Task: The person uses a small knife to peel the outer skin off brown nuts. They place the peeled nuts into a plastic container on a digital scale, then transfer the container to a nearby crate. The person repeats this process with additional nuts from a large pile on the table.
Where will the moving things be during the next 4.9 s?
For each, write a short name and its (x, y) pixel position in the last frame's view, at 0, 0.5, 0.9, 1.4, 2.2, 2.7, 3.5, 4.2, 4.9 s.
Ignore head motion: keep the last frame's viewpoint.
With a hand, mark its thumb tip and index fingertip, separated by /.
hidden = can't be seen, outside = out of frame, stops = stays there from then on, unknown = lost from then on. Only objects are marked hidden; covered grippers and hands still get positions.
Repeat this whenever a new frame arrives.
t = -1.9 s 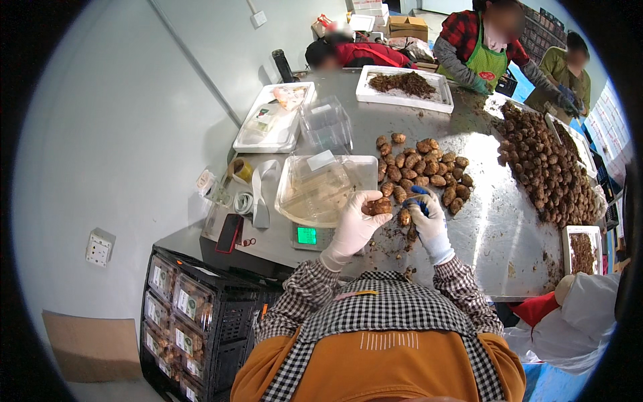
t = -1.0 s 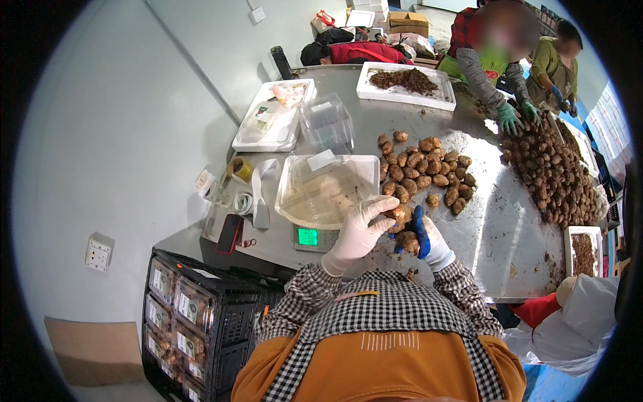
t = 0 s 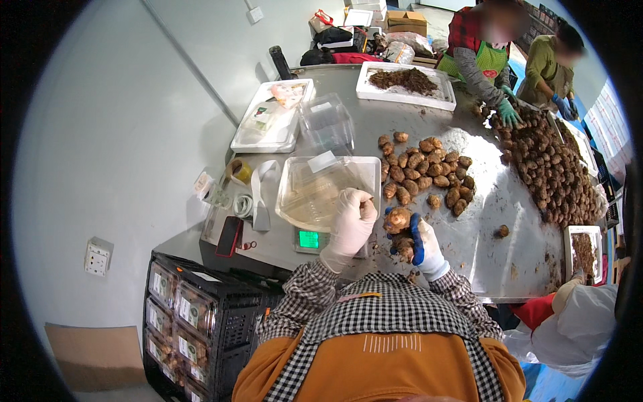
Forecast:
brown taro root: (398, 219) (390, 222) (367, 206) (330, 207) stops
brown taro root: (403, 247) (401, 234) (400, 224) (398, 211) (381, 224) (380, 231) (373, 216) hidden hidden
brown taro root: hidden hidden hidden hidden (413, 227) (395, 210) (386, 206) (391, 228) (331, 186)
left hand: (373, 205)/(369, 201) (374, 204)/(374, 197) (357, 198)/(364, 192) (374, 205)/(373, 187) (380, 206)/(392, 213) (391, 211)/(398, 207) (390, 219)/(382, 191) (383, 241)/(394, 212) (333, 196)/(323, 175)
right hand: (410, 225)/(397, 214) (401, 225)/(402, 209) (403, 220)/(403, 202) (398, 224)/(410, 187) (431, 203)/(412, 199) (426, 203)/(403, 197) (404, 220)/(404, 212) (401, 238)/(409, 243) (419, 244)/(424, 240)

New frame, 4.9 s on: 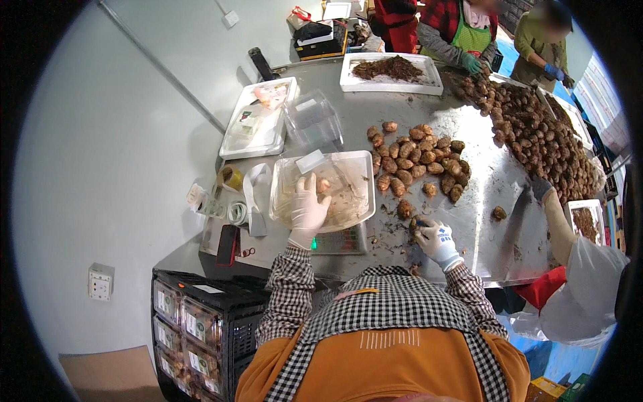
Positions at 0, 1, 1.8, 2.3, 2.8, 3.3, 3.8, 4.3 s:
brown taro root: (405, 209) (400, 204) (384, 215) (378, 242) (384, 219) (342, 214) (305, 210) (305, 210)
brown taro root: (416, 225) hidden (417, 219) (413, 204) (399, 208) (314, 187) (316, 195) (316, 195)
brown taro root: (429, 189) (429, 189) (429, 189) (429, 189) (429, 189) (430, 189) (417, 183) (406, 195)
left hand: (326, 196)/(313, 175) (381, 210)/(381, 198) (386, 217)/(385, 201) (385, 216)/(387, 223) (404, 217)/(395, 197) (317, 185)/(307, 177) (366, 193)/(366, 183) (406, 191)/(405, 182)
right hand: (418, 235)/(422, 230) (407, 213)/(403, 186) (411, 231)/(422, 209) (430, 209)/(417, 192) (413, 213)/(407, 195) (431, 200)/(435, 191) (421, 192)/(415, 180) (420, 204)/(416, 185)

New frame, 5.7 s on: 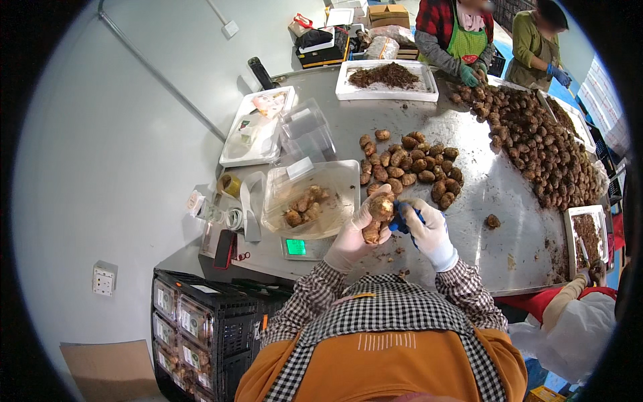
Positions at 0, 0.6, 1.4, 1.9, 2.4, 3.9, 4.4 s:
brown taro root: (382, 208) (296, 192) hidden hidden hidden hidden hidden
brown taro root: (439, 191) (439, 191) (428, 195) (392, 206) (366, 210) (366, 231) (364, 246)
brown taro root: (446, 201) (446, 201) hidden hidden (397, 220) hidden (388, 208)
left hand: (364, 204)/(388, 190) (303, 191)/(290, 178) (317, 202)/(319, 193) (375, 211)/(369, 191) (356, 213)/(368, 189) (369, 209)/(372, 210) (379, 221)/(376, 209)
right hand: (405, 212)/(400, 207) (427, 207)/(421, 202) (424, 207)/(429, 184) (391, 225)/(393, 186) (389, 227)/(391, 198) (385, 232)/(382, 220) (400, 204)/(391, 182)

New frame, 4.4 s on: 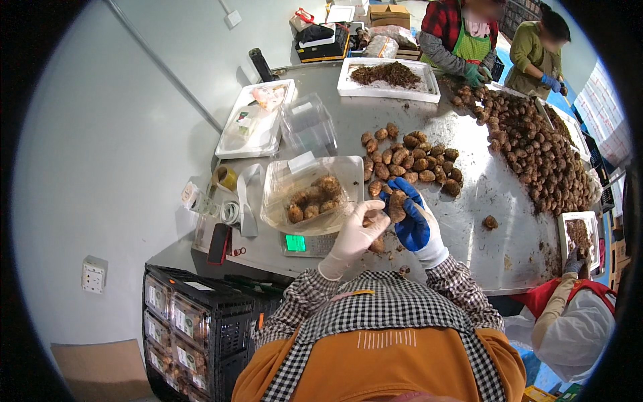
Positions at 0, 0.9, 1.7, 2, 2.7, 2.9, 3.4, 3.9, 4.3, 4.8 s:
brown taro root: (376, 243) (372, 222) hidden hidden hidden hidden hidden hidden hidden hidden
brown taro root: (397, 206) (394, 210) (293, 191) (301, 201) hidden hidden hidden hidden hidden hidden
brown taro root: hidden hidden hidden hidden (419, 189) (415, 210) (381, 224) (364, 219) (378, 222) (351, 210)
brown taro root: hidden hidden hidden hidden hidden hidden (395, 236) (391, 238) (389, 243) (384, 229)
left hand: (385, 219)/(382, 206) (391, 223)/(388, 195) (300, 189)/(290, 180) (286, 190)/(275, 181) (325, 202)/(327, 195) (369, 217)/(370, 210) (391, 228)/(380, 217) (368, 230)/(363, 199) (382, 235)/(375, 200) (342, 208)/(349, 201)
right hand: (408, 202)/(399, 180) (404, 202)/(388, 200) (397, 221)/(388, 222) (435, 192)/(439, 185) (416, 195)/(428, 184) (412, 218)/(424, 207) (383, 242)/(390, 223) (390, 230)/(380, 220) (383, 234)/(375, 224) (398, 211)/(377, 203)

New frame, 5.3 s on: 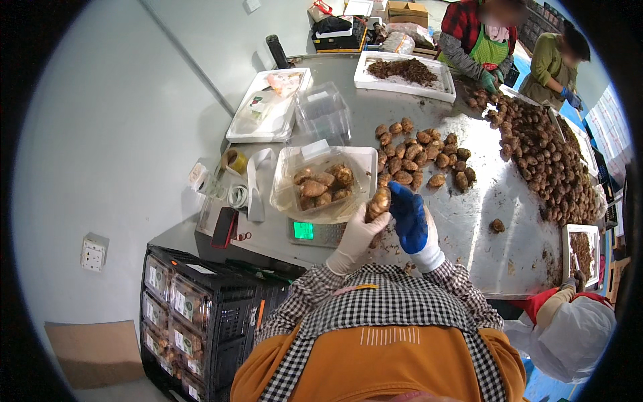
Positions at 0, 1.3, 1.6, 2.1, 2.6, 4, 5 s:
clear plastic clamshell container: (320, 182) (320, 182) (320, 182) (320, 182) (326, 181) (232, 262) hidden
brown taro root: (379, 204) (335, 189) (334, 189) (334, 189) (334, 189) hidden hidden
left hand: (388, 213)/(385, 205) (330, 189)/(315, 177) (370, 202)/(386, 205) (383, 221)/(389, 213) (276, 143)/(283, 144) (230, 289)/(201, 284) (152, 333)/(129, 340)
right hand: (407, 206)/(399, 186) (405, 202)/(396, 192) (381, 232)/(380, 208) (438, 198)/(441, 188) (407, 182)/(404, 172) (290, 291)/(269, 276) (306, 252)/(303, 258)

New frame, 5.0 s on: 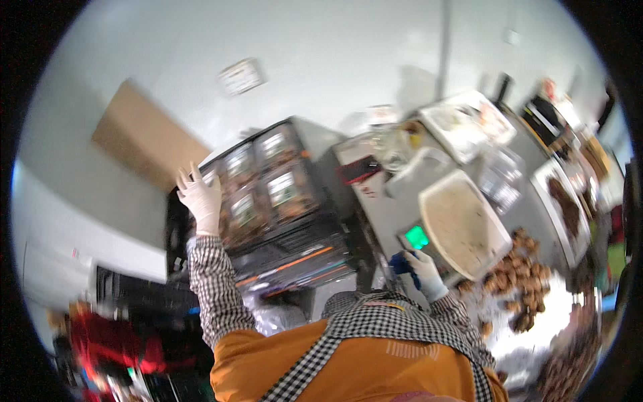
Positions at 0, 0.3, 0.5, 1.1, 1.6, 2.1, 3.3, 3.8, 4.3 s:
clear plastic clamshell container: (499, 176) (499, 176) (499, 176) (497, 173) (492, 181) (476, 221) (470, 224) stops
left hand: (222, 178)/(196, 163) (439, 172)/(442, 138) (496, 186)/(499, 176) (499, 153)/(496, 152) (472, 197)/(478, 196) (460, 257)/(468, 249) (450, 304)/(456, 300) (459, 303)/(475, 277) (474, 278)/(483, 279)
right hand: (405, 254)/(397, 254) (441, 264)/(431, 267) (468, 289)/(461, 288) (493, 282)/(497, 278) (475, 280)/(489, 265) (479, 280)/(492, 278) (472, 300)/(483, 286) (466, 311)/(480, 296) (483, 299)/(480, 286)

